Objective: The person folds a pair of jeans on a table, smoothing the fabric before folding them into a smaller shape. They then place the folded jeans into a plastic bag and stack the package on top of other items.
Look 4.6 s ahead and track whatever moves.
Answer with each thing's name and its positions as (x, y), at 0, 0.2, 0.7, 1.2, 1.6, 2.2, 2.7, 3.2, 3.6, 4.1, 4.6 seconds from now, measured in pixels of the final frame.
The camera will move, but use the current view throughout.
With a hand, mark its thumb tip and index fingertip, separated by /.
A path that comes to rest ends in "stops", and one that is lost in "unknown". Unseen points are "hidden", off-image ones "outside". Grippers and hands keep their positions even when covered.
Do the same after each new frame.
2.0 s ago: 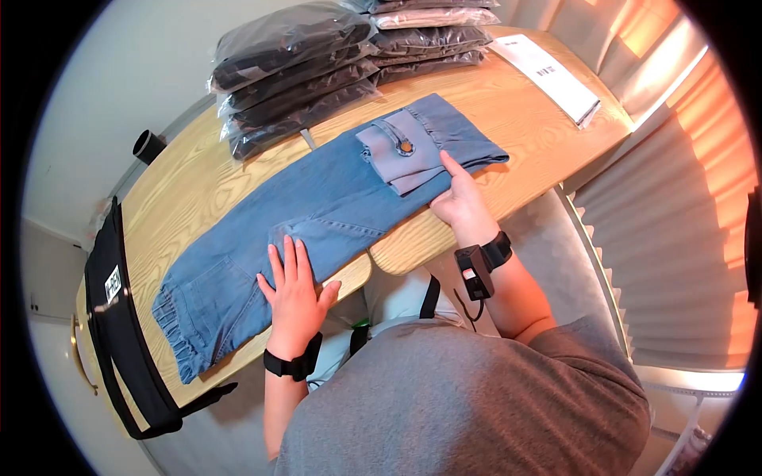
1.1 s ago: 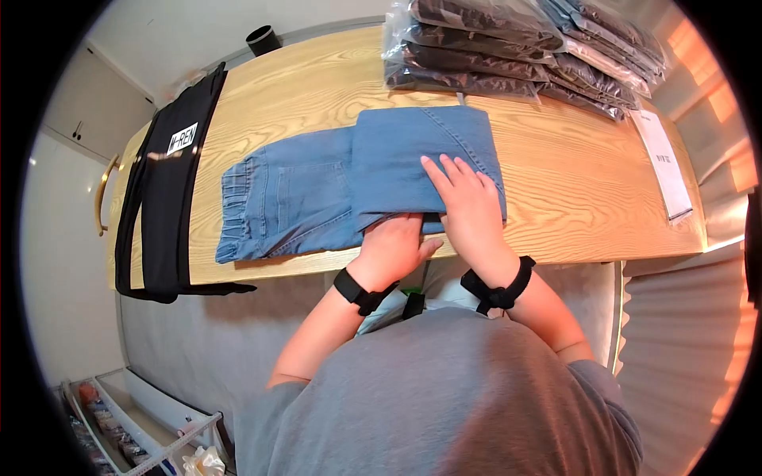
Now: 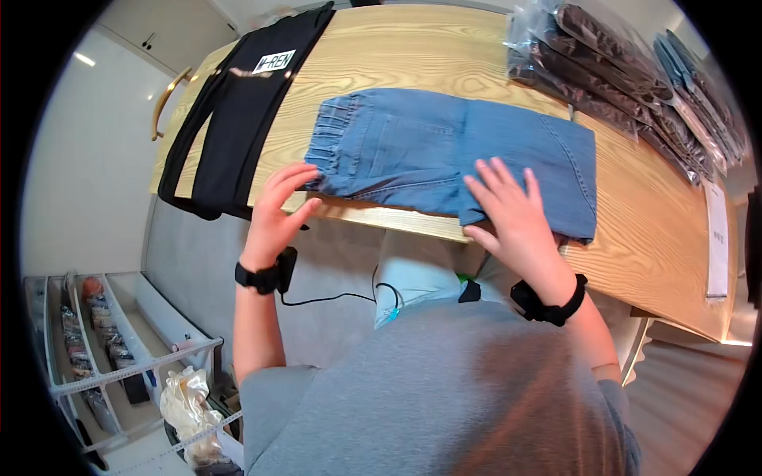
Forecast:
blue jeans: (458, 157) (455, 153) (436, 154) (432, 155) (424, 158) (434, 157) (432, 156) (469, 152) (522, 165) (528, 161) (541, 165)
left hand: (315, 198)/(315, 171) (320, 193)/(324, 166) (302, 155)/(307, 152) (303, 156)/(301, 161) (283, 151)/(282, 161) (304, 149)/(315, 148) (305, 148)/(312, 144) (390, 70)/(385, 52) (549, 225)/(566, 196) (547, 212)/(571, 187) (537, 205)/(560, 162)
right hand: (472, 223)/(473, 178) (408, 200)/(400, 169) (332, 159)/(353, 169) (333, 171)/(341, 163) (362, 192)/(353, 161) (430, 234)/(405, 190) (451, 211)/(437, 178) (428, 225)/(437, 178) (459, 258)/(458, 220) (600, 198)/(588, 194) (593, 197)/(607, 162)

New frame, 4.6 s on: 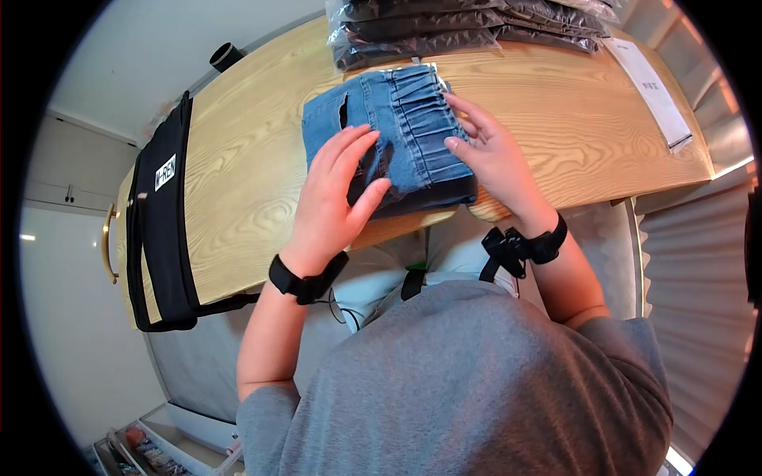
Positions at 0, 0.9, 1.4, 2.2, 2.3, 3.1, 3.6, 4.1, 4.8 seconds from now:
blue jeans: (391, 137) (383, 149) (392, 148) (398, 144) (401, 143) (404, 128) stops
left hand: (383, 182)/(377, 130) (362, 210)/(359, 162) (344, 195)/(367, 155) (327, 211)/(342, 178) (334, 216)/(351, 186) (411, 203)/(423, 153) (420, 183)/(414, 129) (426, 180)/(418, 127) (429, 179)/(419, 127)
right hand: (445, 135)/(442, 91) (426, 165)/(401, 147) (442, 170)/(419, 159) (447, 160)/(429, 153) (456, 161)/(435, 153) (599, 118)/(601, 100) (668, 136)/(668, 134) (675, 131)/(673, 133) (667, 125)/(669, 127)

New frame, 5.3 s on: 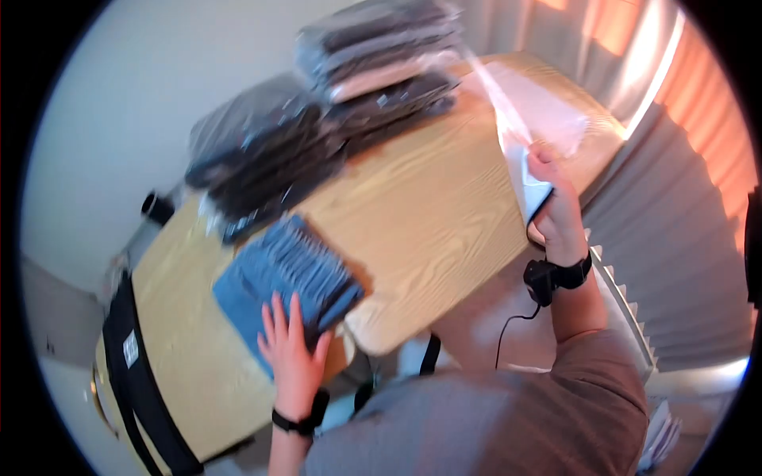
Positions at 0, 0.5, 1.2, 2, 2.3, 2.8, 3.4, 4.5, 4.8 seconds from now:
blue jeans: (286, 289) (284, 288) (282, 287) (381, 278) (381, 286) (387, 282) (331, 299) (289, 353) (280, 395)
white and clear printed zip bag: (514, 149) (258, 336) (208, 359) (207, 360) (207, 360) (207, 360) (207, 360) (198, 363) (192, 348)
left hand: (323, 335)/(293, 295) (197, 413)/(187, 380) (178, 406)/(166, 396) (188, 415)/(169, 391) (337, 310)/(324, 269) (369, 312)/(358, 264) (234, 433)/(220, 423) (225, 424)/(215, 401) (218, 417)/(197, 387)
right hand: (525, 155)/(519, 160) (250, 430)/(259, 423) (319, 266)/(338, 247) (434, 215)/(428, 214) (444, 216)/(428, 224) (401, 262)/(396, 245) (378, 282)/(359, 276) (316, 341)/(300, 328) (276, 383)/(261, 367)

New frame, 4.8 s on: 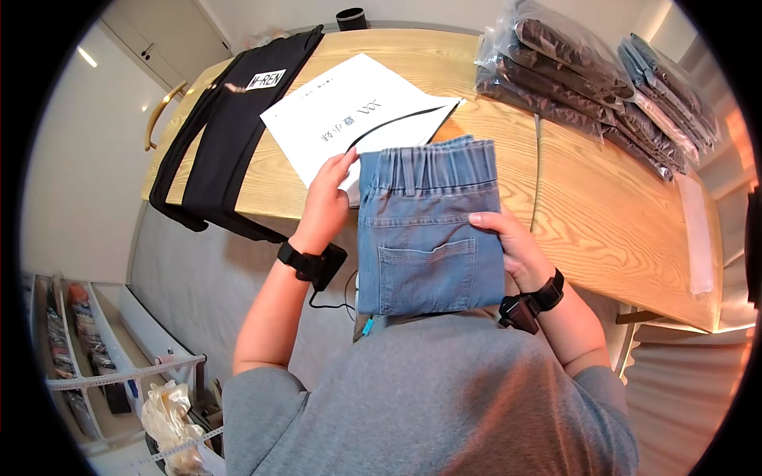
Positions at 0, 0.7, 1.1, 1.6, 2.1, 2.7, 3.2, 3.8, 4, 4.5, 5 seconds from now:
blue jeans: (429, 226) (424, 229) (426, 226) (425, 229) (420, 227) (406, 196) (388, 181) (379, 161) (378, 155) (379, 138) (385, 124)
white and clear printed zip bag: (357, 121) (358, 122) (355, 119) (355, 122) (361, 131) (360, 127) (348, 118) (355, 124) (354, 126) (377, 133) (394, 132)
left hand: (338, 190)/(359, 147) (347, 159)/(383, 140) (357, 164)/(390, 140) (360, 160)/(393, 131) (352, 211)/(381, 186) (335, 222)/(344, 189) (327, 212)/(328, 176) (328, 221)/(336, 184) (324, 223)/(331, 185) (363, 228)/(370, 190) (412, 238)/(429, 203)
right hand: (474, 212)/(458, 189) (444, 202)/(430, 173) (442, 199)/(429, 192) (440, 199)/(431, 199) (433, 177)/(421, 186) (448, 216)/(449, 191) (431, 175)/(413, 161) (412, 168)/(408, 161) (411, 157)/(404, 153) (410, 143)/(414, 125) (410, 134)/(418, 133)

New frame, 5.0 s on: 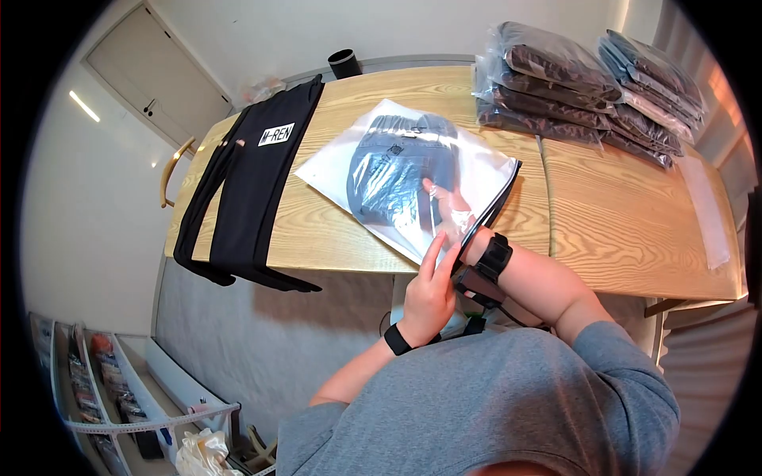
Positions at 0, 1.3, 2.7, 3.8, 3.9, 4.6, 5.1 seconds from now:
blue jeans: (402, 170) (354, 175) (350, 171) (355, 168) (355, 168) (361, 172) (380, 168)
white and clear printed zip bag: (411, 176) (385, 191) (382, 189) (371, 202) (378, 205) (393, 215) (405, 209)
left hand: (444, 276)/(456, 242) (402, 302)/(415, 270) (413, 301)/(435, 270) (297, 275)/(309, 274) (297, 257)/(312, 262) (314, 223)/(328, 238) (359, 228)/(365, 223)
right hand: (427, 177)/(433, 174) (392, 152)/(376, 169) (348, 166)/(343, 140) (475, 195)/(466, 175) (478, 198)/(472, 176) (443, 164)/(448, 185) (445, 186)/(442, 192)

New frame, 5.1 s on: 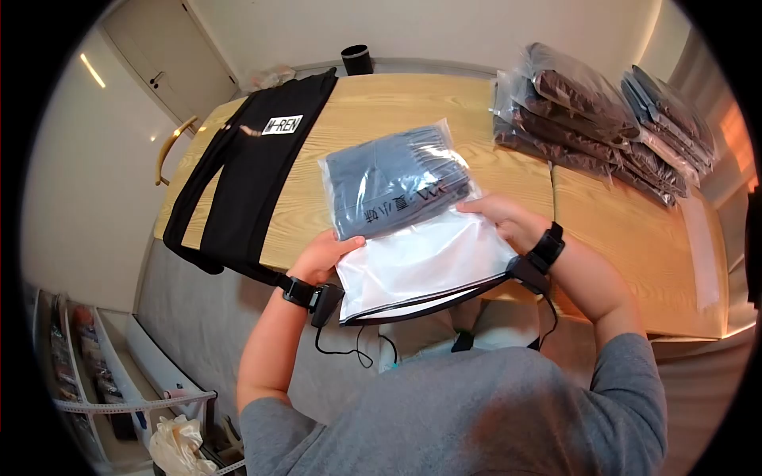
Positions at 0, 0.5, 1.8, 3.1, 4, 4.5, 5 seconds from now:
blue jeans: (396, 181) (454, 227) stops
white and clear printed zip bag: (411, 223) (460, 251) (456, 232) (460, 238) (462, 237) (461, 226) (464, 229)
left hand: (362, 236)/(368, 231) (369, 259)/(369, 238) (362, 246)/(368, 268) (371, 239)/(376, 264) (449, 254)/(458, 210) (455, 265)/(459, 218) (453, 266)/(460, 218)
right hand: (454, 203)/(450, 208) (551, 247)/(555, 217) (543, 231)/(533, 238) (540, 198)/(525, 212) (478, 231)/(476, 203) (473, 248)/(468, 217) (477, 257)/(471, 216)

